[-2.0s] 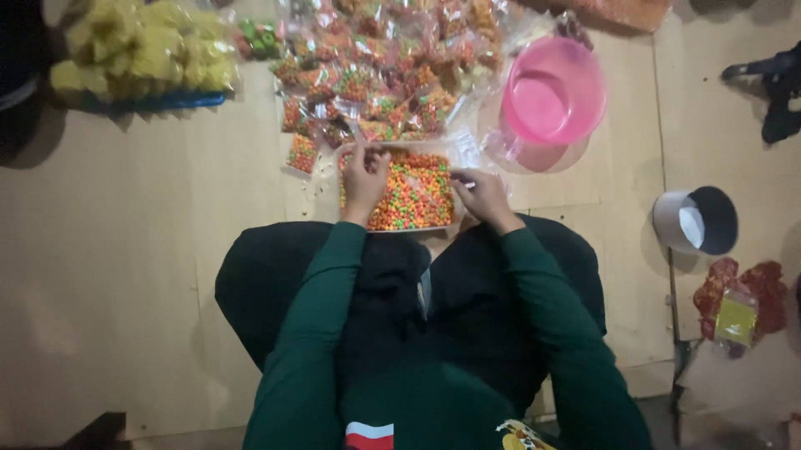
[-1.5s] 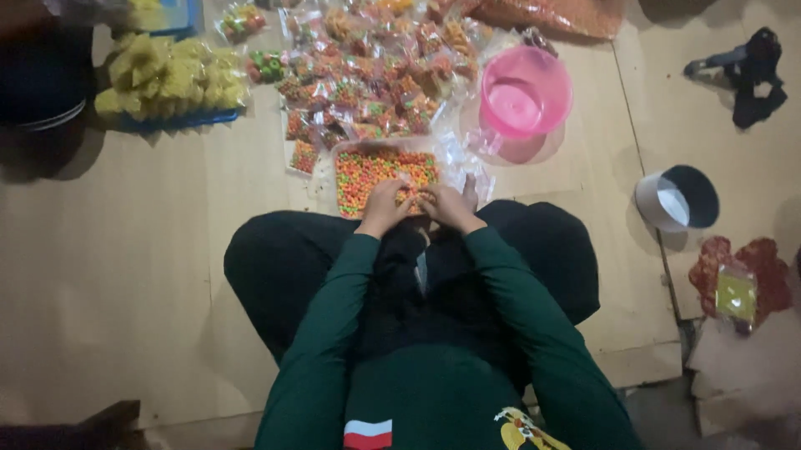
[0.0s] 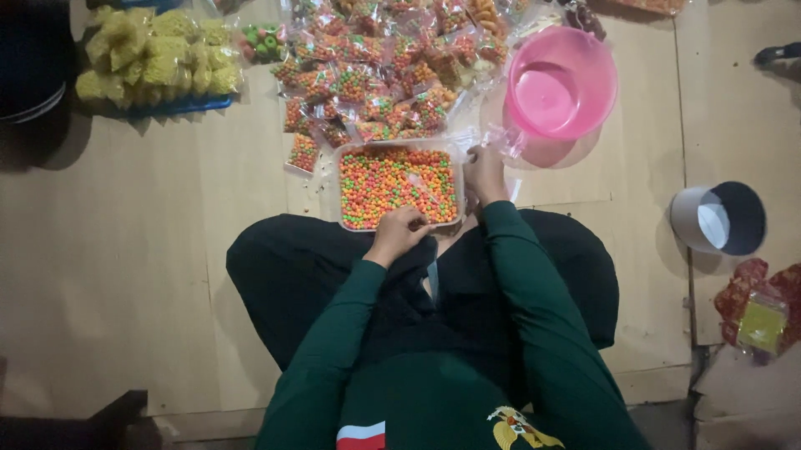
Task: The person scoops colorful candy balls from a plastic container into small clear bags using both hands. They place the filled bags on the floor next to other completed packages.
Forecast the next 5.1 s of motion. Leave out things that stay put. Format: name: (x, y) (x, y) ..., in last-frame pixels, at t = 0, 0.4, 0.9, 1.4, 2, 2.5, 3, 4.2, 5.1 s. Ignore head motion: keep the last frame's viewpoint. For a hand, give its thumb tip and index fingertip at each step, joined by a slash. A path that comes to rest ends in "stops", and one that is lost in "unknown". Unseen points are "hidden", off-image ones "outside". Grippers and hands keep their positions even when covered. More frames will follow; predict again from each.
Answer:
small clear zip bag: (429, 225) (429, 227) (407, 188) (404, 172) (404, 170) (410, 187) (417, 182) (412, 171) (411, 184)
left hand: (429, 228)/(424, 225) (430, 229)/(425, 225) (410, 184)/(411, 182) (405, 174)/(404, 167) (414, 173)/(411, 170) (409, 184)/(406, 189) (409, 187)/(401, 194) (402, 172)/(397, 163) (421, 200)/(422, 165)
right hand: (465, 164)/(466, 153) (478, 154)/(480, 146) (429, 199)/(422, 188) (407, 170)/(412, 159) (408, 171)/(408, 156) (410, 194)/(406, 178) (427, 185)/(422, 178) (429, 175)/(422, 156) (415, 183)/(413, 173)

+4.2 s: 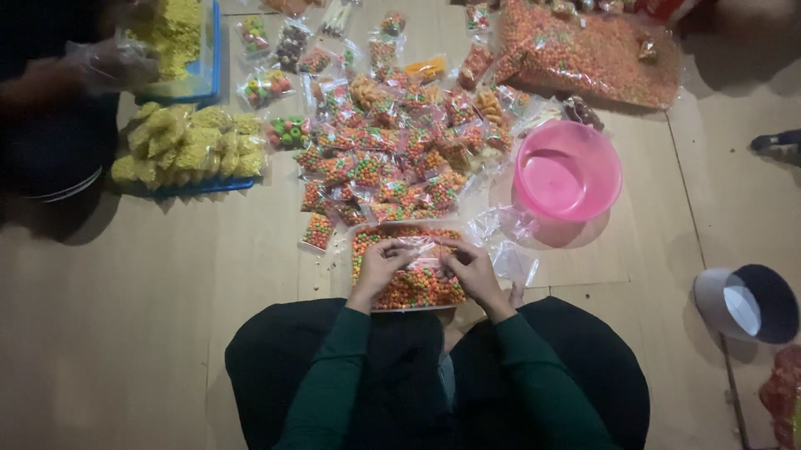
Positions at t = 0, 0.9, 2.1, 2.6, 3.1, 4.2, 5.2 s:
small clear zip bag: (425, 254) (424, 266) (419, 261) (419, 259) (414, 258) stops
small translucent scoop: hidden hidden (441, 264) (440, 271) (435, 266) (437, 250) (429, 279)
left hand: (415, 254)/(410, 245) (434, 283)/(435, 248) (431, 269)/(423, 248) (432, 271)/(427, 242) (427, 271)/(423, 238) (424, 259)/(407, 227) (424, 264)/(415, 237)
right hand: (443, 259)/(435, 240) (428, 265)/(426, 256) (446, 270)/(446, 262) (445, 277)/(442, 275) (446, 271)/(442, 266) (451, 255)/(443, 249) (436, 282)/(430, 280)

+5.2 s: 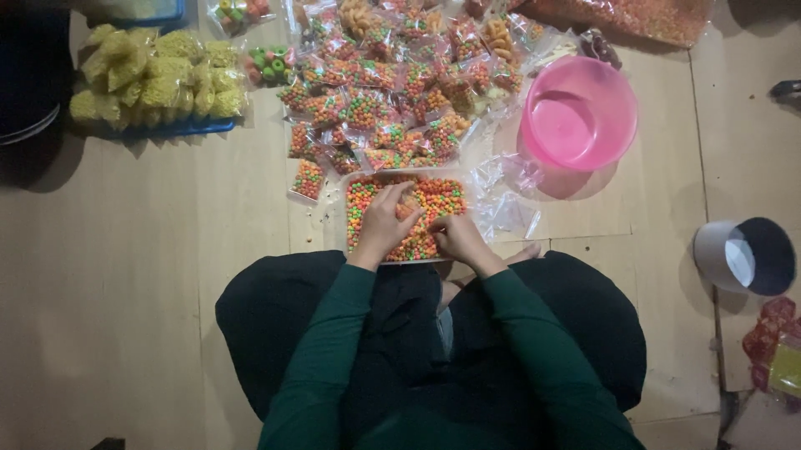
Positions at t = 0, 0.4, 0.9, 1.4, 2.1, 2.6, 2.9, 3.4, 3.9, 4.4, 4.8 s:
small translucent scoop: (425, 230) (433, 218) (443, 195) (430, 198) (426, 208) (437, 200) (436, 194) (429, 223) (442, 206) (430, 201) (432, 196)
left hand: (423, 214)/(414, 186) (418, 199)/(399, 176) (420, 204)/(400, 176) (429, 210)/(412, 178) (431, 216)/(433, 189) (427, 219)/(430, 192) (419, 214)/(418, 179) (415, 216)/(416, 184) (414, 211)/(408, 177) (423, 219)/(421, 184) (420, 213)/(414, 180)
right hand: (433, 234)/(427, 232) (447, 217)/(438, 213) (464, 196)/(457, 190) (446, 203)/(441, 197) (431, 209)/(431, 204) (455, 193)/(450, 196) (469, 189)/(462, 190) (432, 222)/(437, 228) (474, 189)/(468, 194) (442, 200)/(439, 196) (457, 192)/(453, 193)

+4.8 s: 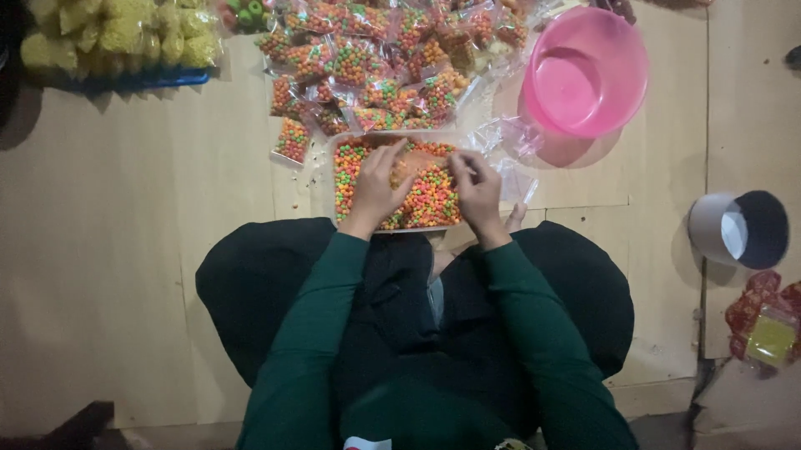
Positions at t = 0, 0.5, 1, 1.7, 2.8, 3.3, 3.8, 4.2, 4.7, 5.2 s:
small clear zip bag: (402, 167) (398, 166) (385, 187) (403, 191) (393, 166) (382, 167) (384, 219) (393, 197) (379, 176) (381, 175)
small translucent scoop: (427, 160) (415, 193) (439, 184) (421, 200) (410, 174) (414, 160) (432, 205) (423, 167) (431, 188) (422, 179)
left hand: (414, 178)/(408, 142) (422, 172)/(401, 134) (402, 195)/(381, 162) (423, 196)/(406, 152) (407, 168)/(400, 135) (391, 174)/(385, 140) (399, 225)/(387, 185) (411, 197)/(398, 164) (394, 176)/(384, 144) (396, 184)/(381, 147)
right hand: (454, 157)/(449, 157) (420, 196)/(416, 192) (459, 181)/(452, 177) (442, 206)/(433, 194) (423, 181)/(418, 174) (443, 164)/(438, 159) (465, 214)/(459, 210) (453, 175)/(445, 168) (454, 190)/(450, 195) (437, 176)/(433, 175)

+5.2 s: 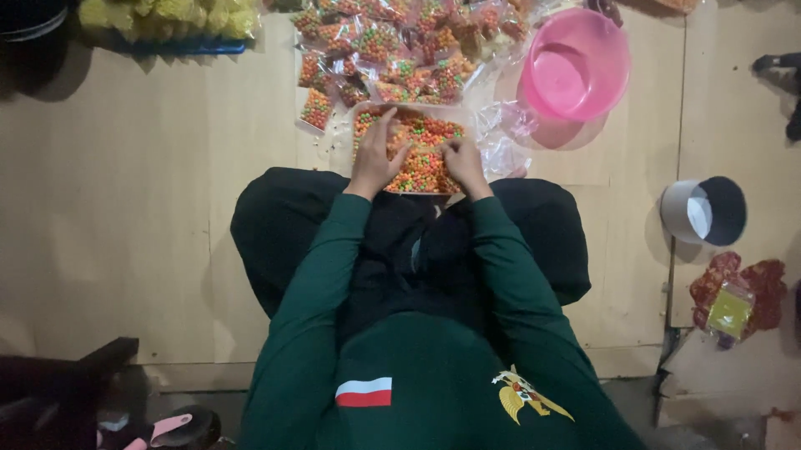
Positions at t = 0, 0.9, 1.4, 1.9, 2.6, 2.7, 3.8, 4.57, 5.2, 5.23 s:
small translucent scoop: (429, 150) (434, 141) (427, 151) (434, 134) (411, 150) (413, 145) (430, 145) (428, 125) (442, 136) (441, 135)
right hand: (442, 147)/(439, 147) (452, 143)/(450, 141) (433, 151)/(432, 148) (451, 137)/(446, 136) (422, 160)/(415, 155) (424, 154)/(421, 150) (444, 142)/(438, 145) (445, 130)/(444, 132) (462, 137)/(457, 135) (461, 137)/(456, 135)

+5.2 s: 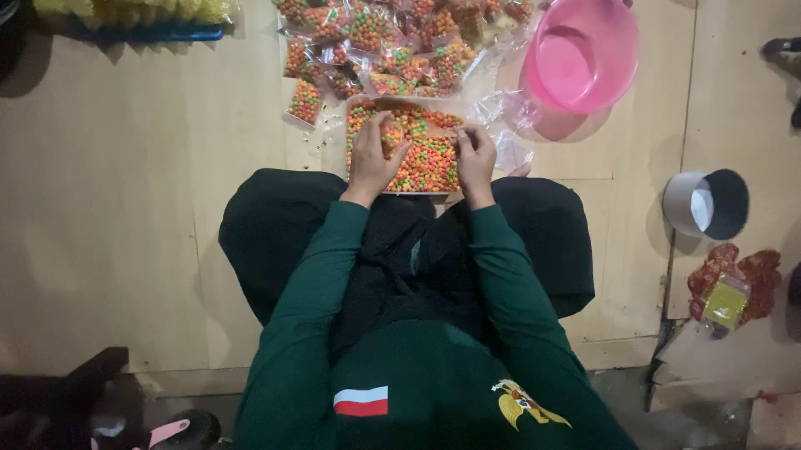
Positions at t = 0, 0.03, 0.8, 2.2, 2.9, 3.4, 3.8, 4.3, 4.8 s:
small clear zip bag: (393, 136) (393, 137) (407, 145) (410, 160) (410, 160) (414, 152) (411, 157) stops
left hand: (409, 144)/(390, 113) (409, 145)/(391, 114) (408, 159)/(410, 119) (404, 145)/(403, 147) (408, 150)/(408, 151) (408, 145)/(412, 143) (402, 149)/(404, 152) (404, 152)/(407, 154) (406, 154)/(408, 158)
right hand: (463, 132)/(458, 130) (463, 132)/(458, 130) (409, 149)/(409, 127) (417, 144)/(419, 142) (415, 147)/(416, 144) (420, 145)/(418, 141) (423, 144)/(422, 147) (421, 146)/(419, 148) (415, 151)/(415, 153)

